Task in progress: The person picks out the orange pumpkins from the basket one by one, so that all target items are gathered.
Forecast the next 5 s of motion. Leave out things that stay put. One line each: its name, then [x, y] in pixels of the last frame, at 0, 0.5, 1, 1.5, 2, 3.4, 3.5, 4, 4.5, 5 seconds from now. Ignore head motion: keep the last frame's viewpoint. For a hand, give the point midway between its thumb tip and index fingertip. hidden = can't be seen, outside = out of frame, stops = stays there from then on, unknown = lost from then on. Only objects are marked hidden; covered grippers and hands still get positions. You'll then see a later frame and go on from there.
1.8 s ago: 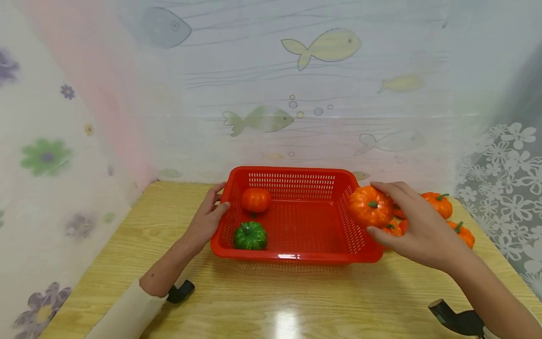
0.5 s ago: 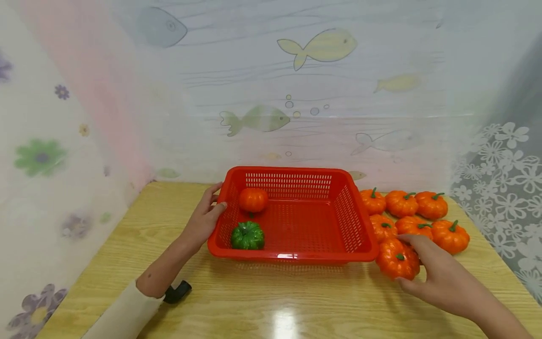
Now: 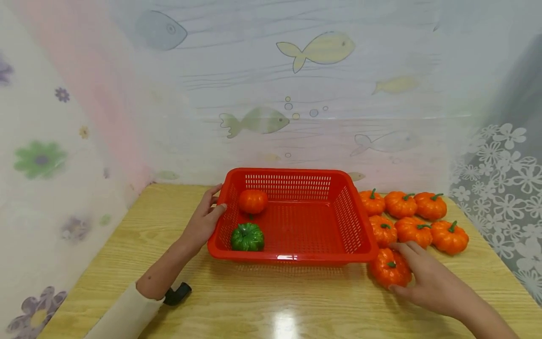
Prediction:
orange toy pumpkin: [390, 268] [387, 268] [372, 256] stops
right hand: [385, 268] [384, 266] [387, 252] [353, 226] [311, 197] [254, 197] [252, 198] [250, 198] [246, 199] [250, 196]

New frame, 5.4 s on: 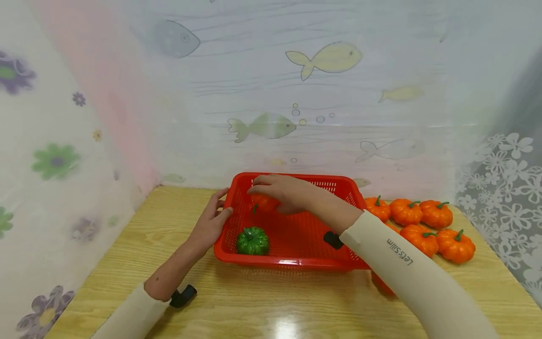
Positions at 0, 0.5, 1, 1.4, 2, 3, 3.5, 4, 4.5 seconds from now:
orange toy pumpkin: [265, 201] [274, 198] [294, 198] [317, 203] [348, 218] [426, 251] [438, 265] [441, 274] [436, 274]
right hand: [259, 202] [269, 201] [289, 202] [312, 204] [343, 220] [418, 252] [430, 265] [435, 274] [431, 275]

